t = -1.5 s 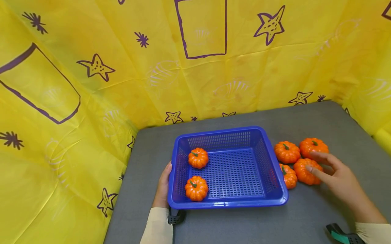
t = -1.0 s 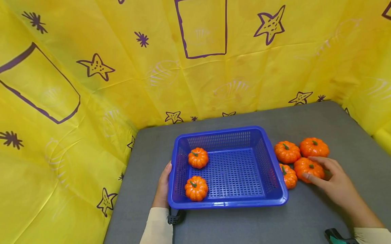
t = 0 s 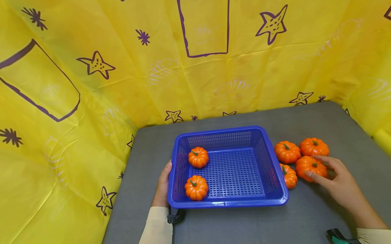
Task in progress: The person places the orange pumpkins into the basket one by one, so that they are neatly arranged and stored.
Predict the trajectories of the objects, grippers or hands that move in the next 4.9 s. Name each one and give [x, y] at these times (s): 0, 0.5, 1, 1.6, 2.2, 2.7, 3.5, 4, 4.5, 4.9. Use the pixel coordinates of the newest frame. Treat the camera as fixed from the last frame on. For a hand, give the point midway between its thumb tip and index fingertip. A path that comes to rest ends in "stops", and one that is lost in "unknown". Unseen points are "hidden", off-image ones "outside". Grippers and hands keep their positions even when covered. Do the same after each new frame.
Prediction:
small orange pumpkin: [311, 169] [311, 166] [308, 162] [301, 161] [293, 159] [287, 155] [267, 147] [255, 147] [246, 146] [241, 144]
right hand: [312, 166] [312, 163] [309, 160] [303, 159] [294, 158] [287, 154] [267, 146] [252, 147] [244, 145] [239, 143]

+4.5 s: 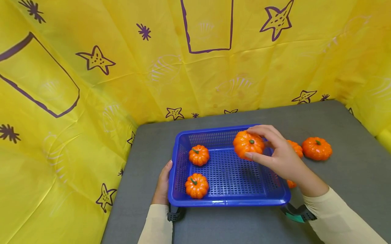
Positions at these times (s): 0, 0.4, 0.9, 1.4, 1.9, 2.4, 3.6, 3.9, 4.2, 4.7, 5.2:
small orange pumpkin: [249, 145] [244, 144] [238, 141] [231, 140] [224, 139] [217, 139] [214, 144] [215, 147] [216, 149] [218, 151] [219, 153]
right hand: [246, 144] [241, 142] [234, 140] [227, 139] [220, 137] [213, 137] [209, 141] [210, 144] [211, 146] [213, 149] [214, 151]

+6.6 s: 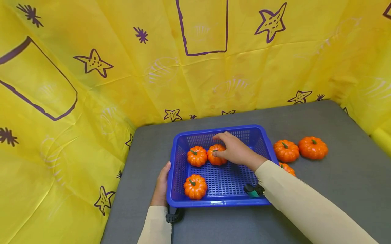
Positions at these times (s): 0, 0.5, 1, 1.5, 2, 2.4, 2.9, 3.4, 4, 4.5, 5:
right hand: [211, 147] [211, 140] [213, 130] [221, 122] [231, 120] [241, 122] [251, 121] [261, 122] [282, 118] [305, 115] [326, 118]

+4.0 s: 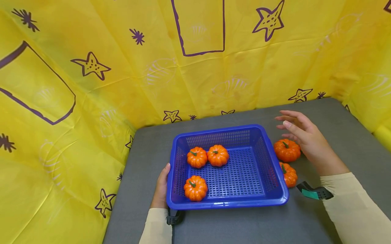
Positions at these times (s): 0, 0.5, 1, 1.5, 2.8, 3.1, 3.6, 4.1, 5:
small orange pumpkin: [314, 147] [314, 147] [314, 147] [314, 147] [314, 147] [314, 147] [315, 146] [318, 142] [311, 136]
right hand: [282, 117] [305, 114] [327, 117] [335, 127] [315, 138] [312, 141] [315, 140] [320, 137] [313, 132]

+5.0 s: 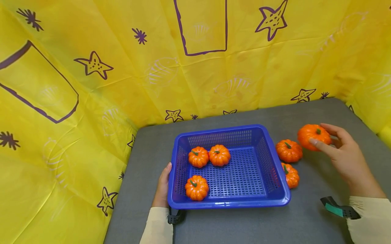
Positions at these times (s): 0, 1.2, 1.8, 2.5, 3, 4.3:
small orange pumpkin: [314, 137] [282, 145] [267, 153] [248, 164] [235, 172] [219, 182]
right hand: [316, 133] [283, 142] [268, 150] [247, 163] [232, 171] [213, 182]

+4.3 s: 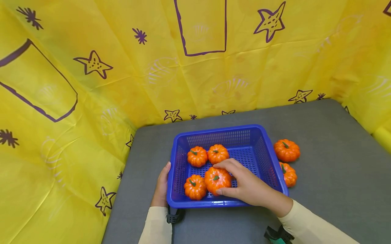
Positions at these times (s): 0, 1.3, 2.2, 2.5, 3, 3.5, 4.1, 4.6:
right hand: [213, 181] [216, 185] [215, 181] [215, 178] [218, 172] [231, 164] [243, 158] [256, 149]

